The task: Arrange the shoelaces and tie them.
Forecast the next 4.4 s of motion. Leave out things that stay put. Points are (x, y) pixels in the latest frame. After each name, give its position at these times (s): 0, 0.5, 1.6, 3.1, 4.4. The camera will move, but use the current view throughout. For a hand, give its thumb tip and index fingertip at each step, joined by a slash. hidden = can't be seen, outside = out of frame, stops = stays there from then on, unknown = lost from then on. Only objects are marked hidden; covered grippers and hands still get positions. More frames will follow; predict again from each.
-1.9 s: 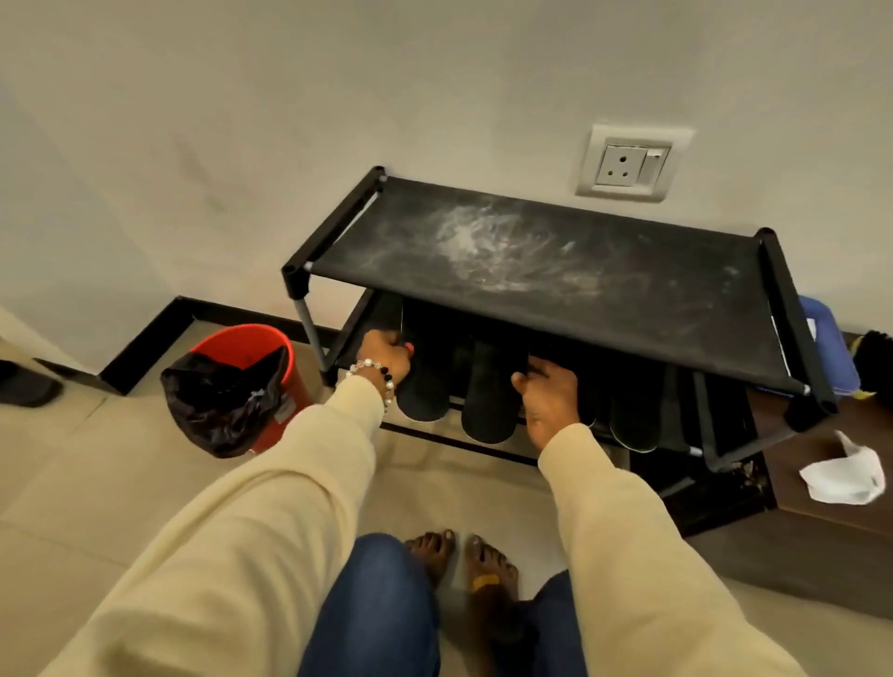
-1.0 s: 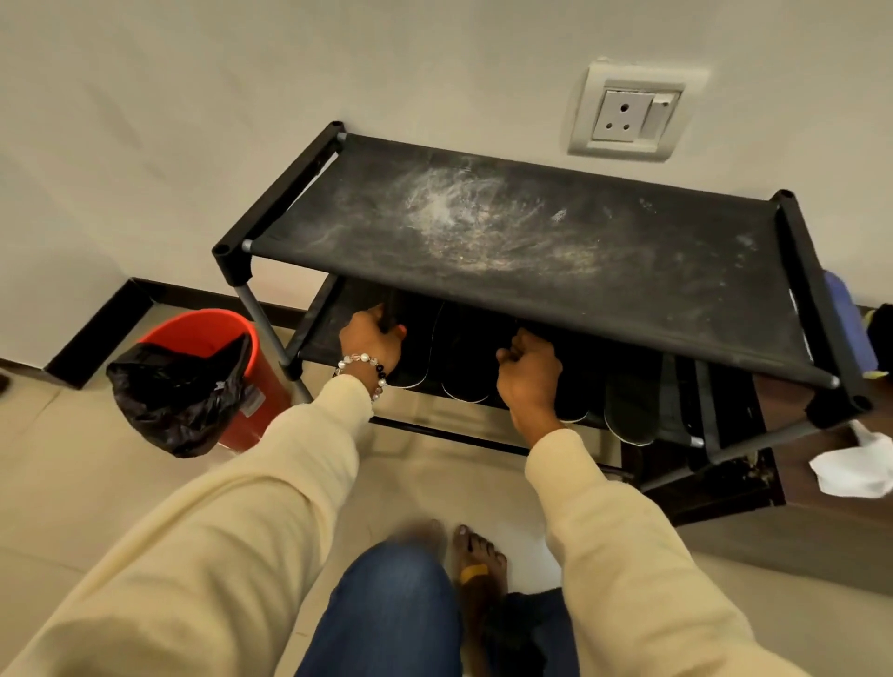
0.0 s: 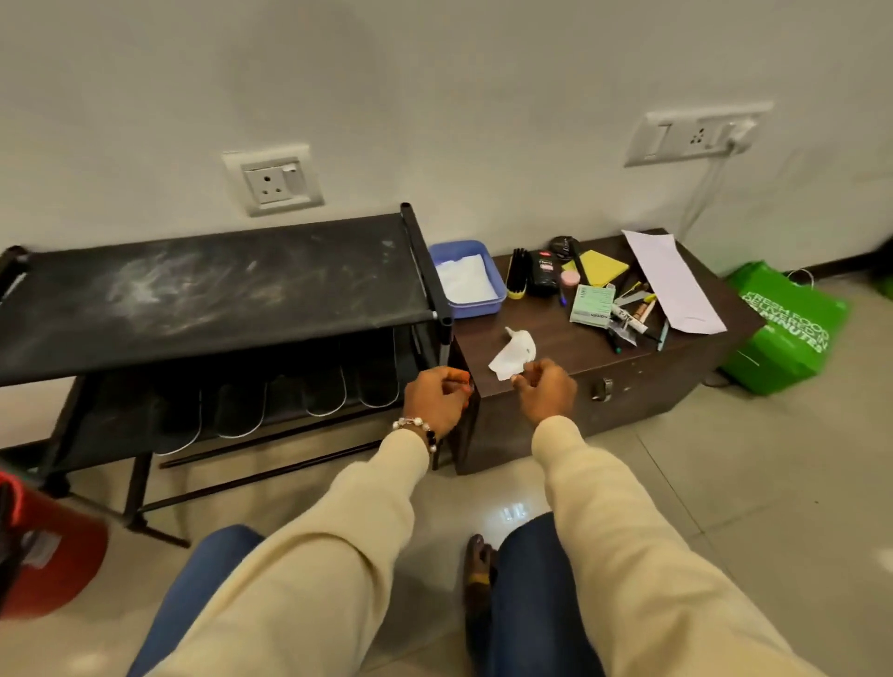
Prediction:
crumpled white tissue: (512, 355) (504, 360) outside outside hidden
left hand: (465, 389)/(470, 382) (487, 380)/(485, 366) outside (251, 403)/(264, 397) outside
right hand: (514, 377)/(525, 371) (520, 357)/(520, 351) outside (313, 424)/(304, 421) outside

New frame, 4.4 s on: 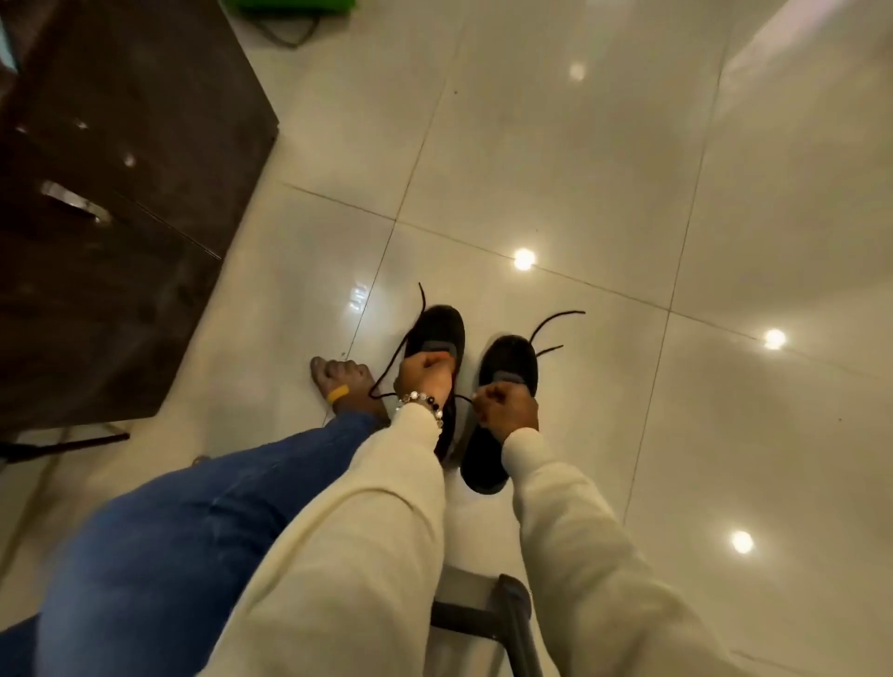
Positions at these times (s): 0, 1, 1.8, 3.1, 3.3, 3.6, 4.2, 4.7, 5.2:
black lace-up sneaker: (434, 360) (434, 333) outside outside outside outside outside outside outside
left hand: (457, 360)/(463, 360) (411, 343)/(403, 339) outside outside outside outside outside outside outside
right hand: (473, 398)/(472, 398) (456, 368)/(469, 367) outside outside outside outside outside outside outside

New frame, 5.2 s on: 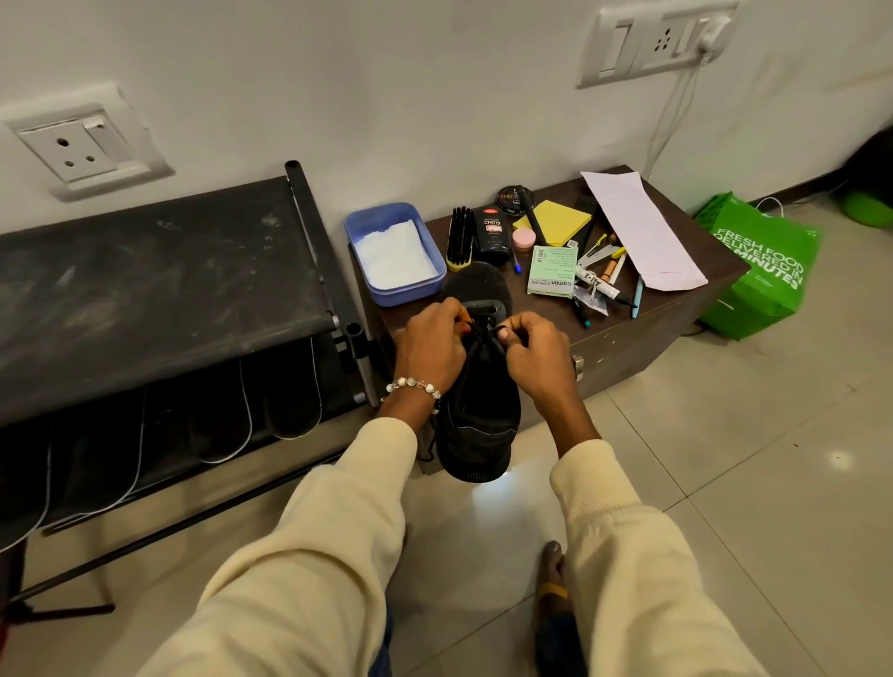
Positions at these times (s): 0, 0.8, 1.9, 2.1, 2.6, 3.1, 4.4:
left hand: (455, 321)/(463, 317) (463, 335)/(476, 329) (450, 324)/(458, 327) (455, 333)/(469, 324) (454, 323)/(461, 323) (456, 344)/(465, 336) (450, 326)/(448, 345)
right hand: (507, 330)/(498, 330) (498, 342)/(486, 329) (510, 332)/(504, 335) (501, 340)/(498, 338) (506, 332)/(501, 337) (497, 361)/(510, 353) (517, 351)/(512, 361)

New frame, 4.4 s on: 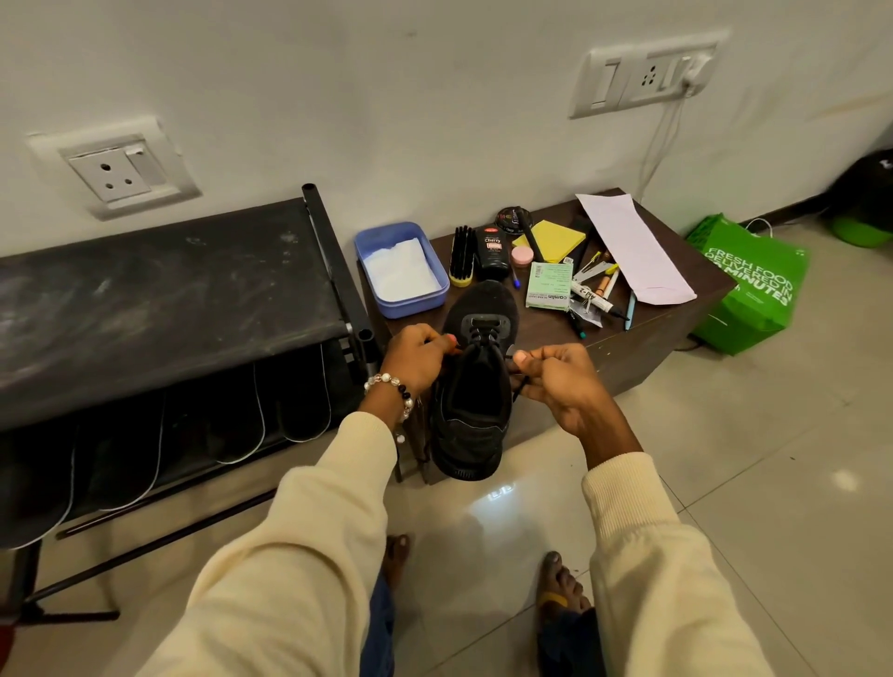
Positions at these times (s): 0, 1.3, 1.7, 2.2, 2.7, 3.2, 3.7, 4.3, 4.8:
black lace-up sneaker: (474, 380) (473, 359) stops
left hand: (452, 335)/(450, 352) (442, 315)/(447, 317) (465, 304)/(460, 311) (440, 169)/(476, 159) outside outside outside outside outside
right hand: (515, 357)/(510, 367) (503, 332)/(500, 340) (518, 323)/(514, 331) (577, 164)/(553, 162) outside outside outside outside (511, 131)/(506, 123)

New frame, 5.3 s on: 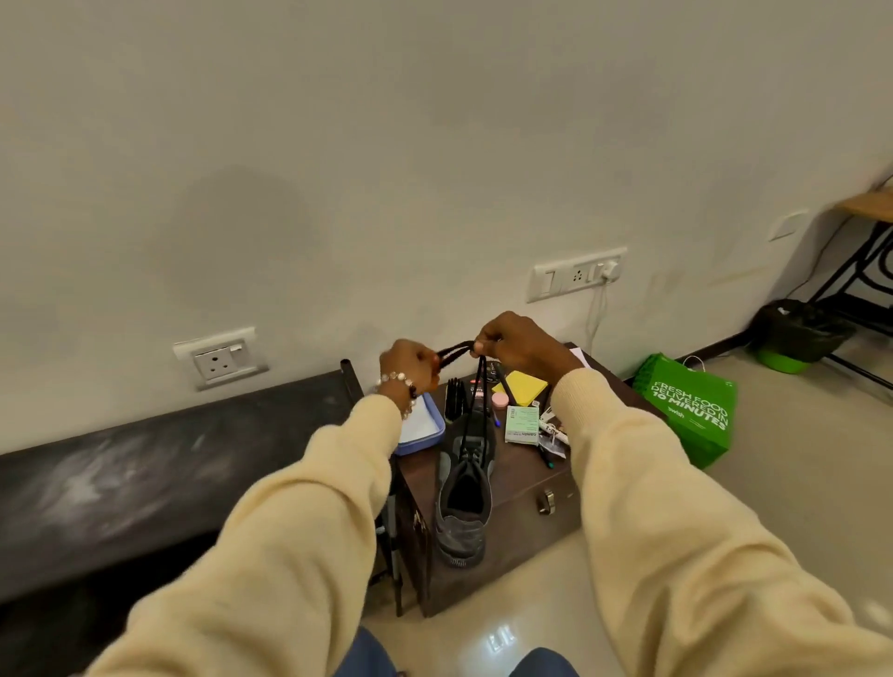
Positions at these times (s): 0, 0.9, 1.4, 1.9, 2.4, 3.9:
left hand: (434, 369)/(441, 370) (472, 388)/(476, 385) (442, 446)/(448, 444) (483, 453)/(466, 452) (457, 478)/(451, 472) (459, 482)/(445, 451)
right hand: (474, 344)/(472, 353) (469, 428)/(466, 428) (467, 423)/(465, 432) (481, 432)/(474, 435) (474, 470)/(464, 465) (475, 483)/(493, 466)

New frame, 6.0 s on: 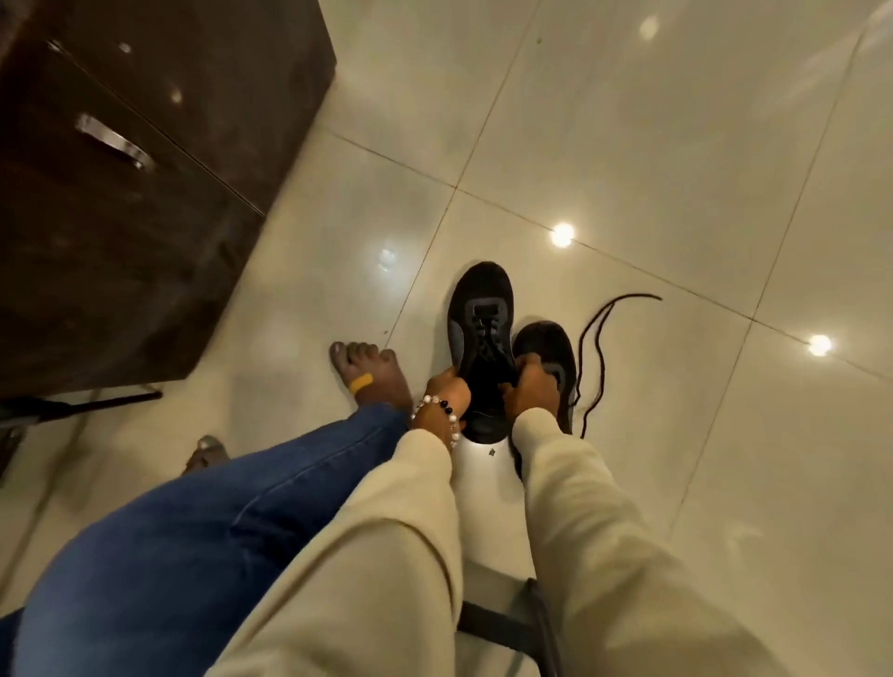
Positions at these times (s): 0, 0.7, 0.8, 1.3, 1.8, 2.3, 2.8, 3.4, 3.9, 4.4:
black lace-up sneaker: (547, 366) (547, 366) (569, 402) (603, 429) (547, 393) outside outside outside outside outside
left hand: (462, 377)/(465, 376) (523, 454)/(523, 456) (534, 455)/(532, 444) (557, 438)/(562, 436) (520, 352)/(488, 314) outside outside outside outside outside
right hand: (506, 384)/(518, 368) (575, 468)/(589, 462) (559, 468)/(580, 455) (587, 458)/(595, 463) (579, 390)/(576, 382) outside outside outside outside outside

